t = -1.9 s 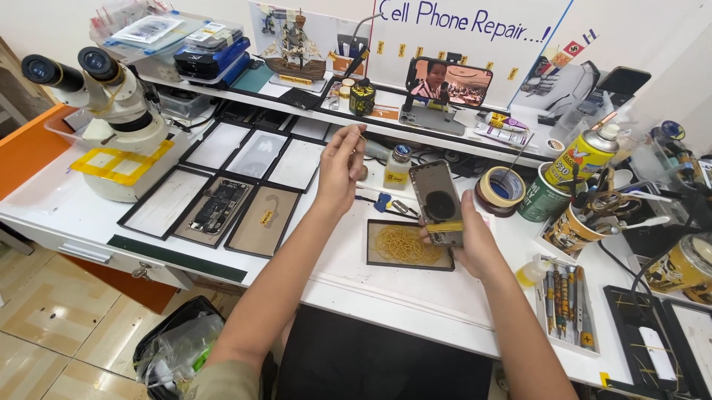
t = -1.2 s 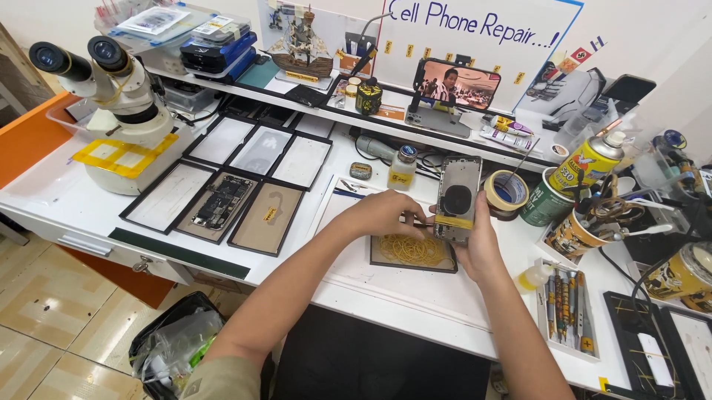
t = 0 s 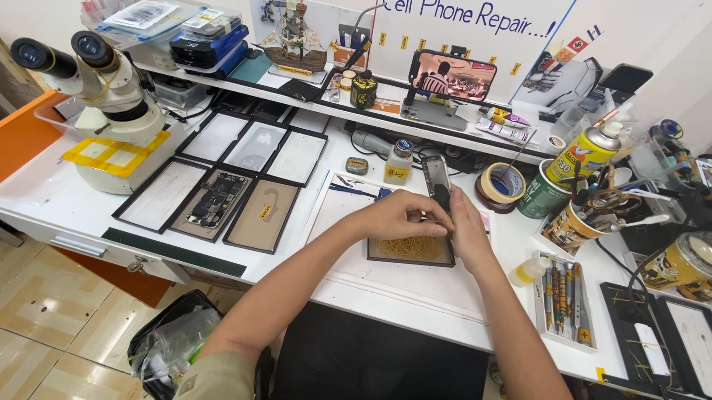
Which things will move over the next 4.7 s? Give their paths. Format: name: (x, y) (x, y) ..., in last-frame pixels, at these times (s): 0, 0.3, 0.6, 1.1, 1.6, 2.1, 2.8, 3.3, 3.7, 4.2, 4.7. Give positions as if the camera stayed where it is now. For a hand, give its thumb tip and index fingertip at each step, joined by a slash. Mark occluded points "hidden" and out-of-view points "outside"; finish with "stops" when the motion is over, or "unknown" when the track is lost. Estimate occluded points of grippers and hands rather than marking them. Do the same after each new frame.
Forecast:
gray phone back housing: (438, 189) (429, 203) (446, 199) (465, 190) (450, 191) (440, 194) (440, 190) (437, 189) (426, 199) (486, 186) (465, 190)
yellow rubber band: (447, 226) (416, 175) (381, 135) hidden hidden hidden hidden hidden hidden hidden hidden
yellow rubber band: hidden hidden hidden hidden hidden hidden (444, 221) (448, 220) (416, 174) (431, 213) hidden
left hand: (446, 232)/(453, 225) (409, 157)/(416, 154) (380, 134)/(388, 134) (424, 235)/(424, 236) (446, 218)/(450, 208) (437, 216)/(440, 212) (439, 216)/(440, 213) (452, 218)/(456, 216) (412, 161)/(419, 161) (427, 213)/(426, 209) (434, 231)/(420, 223)
right hand: (462, 183)/(446, 179) (450, 191)/(421, 207) (477, 183)/(432, 199) (498, 182)/(450, 185) (468, 169)/(454, 181) (455, 178)/(450, 190) (459, 176)/(453, 188) (464, 176)/(449, 197) (449, 187)/(419, 217) (524, 179)/(467, 179) (487, 185)/(446, 189)

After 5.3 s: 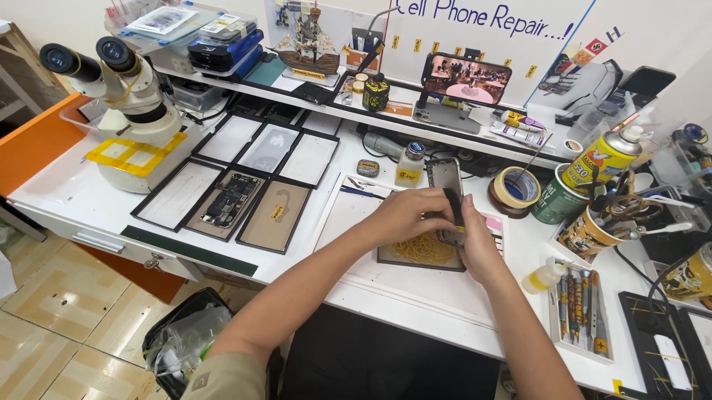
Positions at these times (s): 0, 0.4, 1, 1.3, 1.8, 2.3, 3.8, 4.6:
gray phone back housing: (448, 197) (454, 194) (464, 195) (446, 204) (464, 198) (486, 188) (449, 197) (457, 186)
yellow rubber band: hidden (461, 226) (464, 223) (451, 202) (383, 125) (439, 237) hidden hidden
left hand: (449, 225)/(452, 219) (453, 229)/(453, 219) (453, 226)/(455, 224) (455, 204)/(466, 186) (382, 130)/(386, 130) (434, 239)/(440, 234) (450, 223)/(454, 220) (456, 205)/(454, 201)
right hand: (462, 179)/(453, 188) (474, 175)/(457, 183) (489, 182)/(484, 189) (478, 194)/(440, 201) (497, 190)/(442, 201) (523, 186)/(468, 188) (475, 187)/(467, 195) (486, 191)/(470, 200)

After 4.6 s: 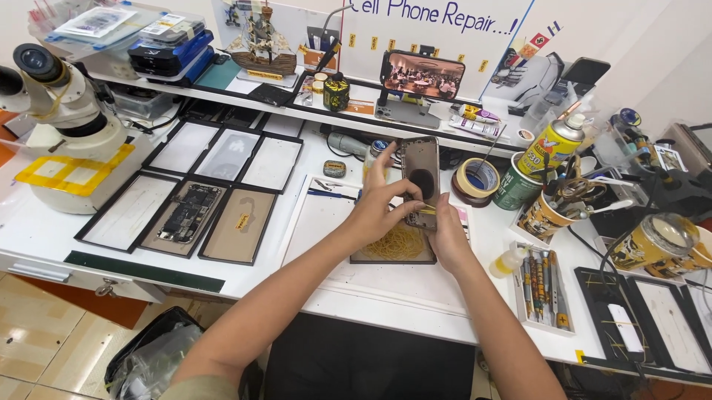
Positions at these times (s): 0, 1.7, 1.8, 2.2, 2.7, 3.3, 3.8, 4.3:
gray phone back housing: (421, 182) (404, 167) (405, 163) (418, 182) (426, 187) (428, 186) (423, 187) (417, 189)
left hand: (421, 201)/(418, 197) (403, 188)/(403, 184) (404, 187)/(405, 185) (416, 201)/(413, 200) (423, 205)/(418, 202) (424, 204)/(423, 200) (420, 212)/(423, 208) (419, 215)/(424, 213)

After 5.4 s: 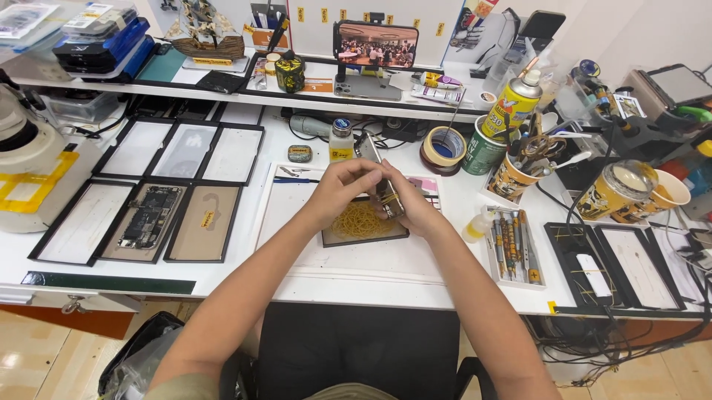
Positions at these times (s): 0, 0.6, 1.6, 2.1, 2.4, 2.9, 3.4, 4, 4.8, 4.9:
gray phone back housing: (379, 177) (369, 177) (373, 170) (415, 141) (412, 141) (398, 147) (381, 158) (383, 159) (365, 168) (359, 174)
yellow rubber band: (382, 180) (360, 162) (348, 145) (353, 178) (371, 216) hidden hidden hidden hidden hidden
yellow rubber band: hidden hidden hidden hidden hidden (396, 179) (389, 190) (392, 195) (348, 144) (332, 141)
left hand: (382, 170)/(389, 171) (356, 146)/(366, 151) (322, 126)/(333, 132) (356, 171)/(357, 171) (372, 214)/(373, 209) (385, 186)/(386, 171) (384, 188)/(386, 181) (389, 197)/(393, 186) (335, 133)/(344, 134) (324, 128)/(332, 130)
right hand: (381, 159)/(363, 178) (367, 181)/(356, 168) (386, 177)/(362, 185) (438, 143)/(391, 150) (437, 142)/(390, 146) (413, 151)/(384, 149) (391, 163)/(370, 154) (388, 163)/(371, 163) (366, 180)/(356, 174) (365, 191)/(356, 175)

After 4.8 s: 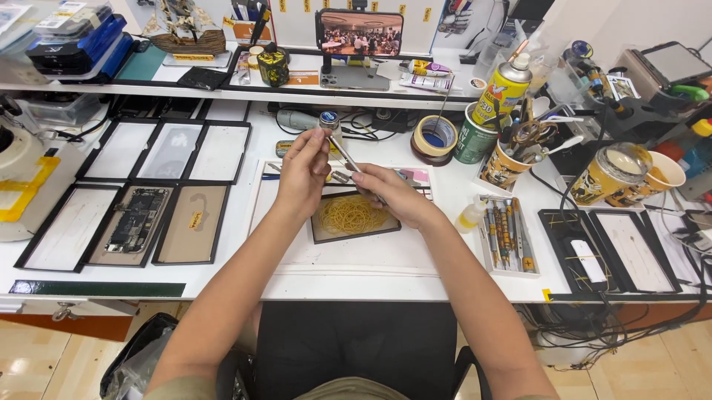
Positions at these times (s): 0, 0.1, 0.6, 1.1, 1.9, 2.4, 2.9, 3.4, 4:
gray phone back housing: (350, 162) (344, 169) (366, 163) (396, 139) stops
yellow rubber band: (332, 139) (315, 136) (288, 109) (368, 210) (355, 159) (349, 156) (360, 168) (347, 154) (357, 212)
left hand: (318, 127)/(327, 128) (306, 123)/(314, 124) (291, 111)/(297, 111) (364, 217)/(370, 206) (350, 164)/(350, 148) (338, 147)/(338, 132) (359, 173)/(359, 145) (337, 147)/(338, 135) (360, 210)/(363, 208)
right hand: (351, 175)/(343, 169) (350, 186)/(342, 170) (373, 171)/(349, 162) (414, 133)/(370, 136) (407, 139)/(364, 139) (414, 137)/(366, 139) (421, 136)/(368, 137) (420, 134)/(370, 137) (409, 142)/(371, 134)

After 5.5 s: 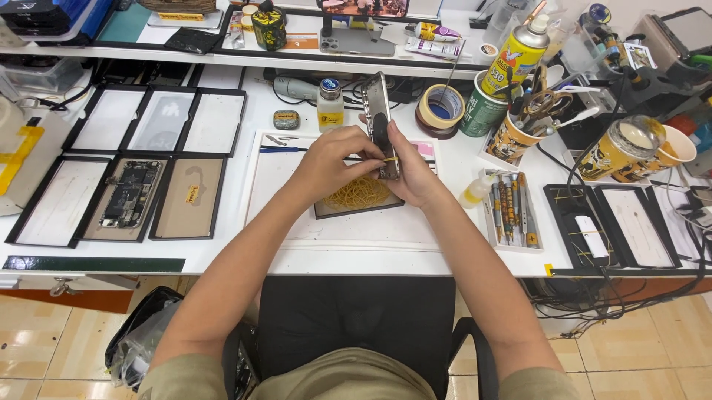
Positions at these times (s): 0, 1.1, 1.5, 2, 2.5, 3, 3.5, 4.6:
gray phone back housing: (380, 126) (374, 129) (360, 143) (364, 139) (406, 106) (383, 119) (376, 123) (361, 142)
yellow rubber band: (387, 160) (381, 154) (348, 119) (283, 76) (370, 185) hidden hidden hidden
yellow rubber band: hidden hidden hidden hidden (412, 138) (387, 150) (384, 155) (345, 112)
left hand: (382, 164)/(383, 155) (384, 155)/(391, 149) (340, 105)/(349, 110) (280, 71)/(288, 72) (371, 185)/(375, 179) (374, 151)/(373, 138) (379, 156)/(380, 149) (335, 102)/(348, 93)
right hand: (392, 119)/(358, 133) (379, 124)/(360, 130) (355, 159)/(345, 139) (373, 152)/(351, 135) (429, 99)/(384, 110) (399, 118)/(366, 133) (392, 118)/(352, 139) (357, 151)/(342, 141)

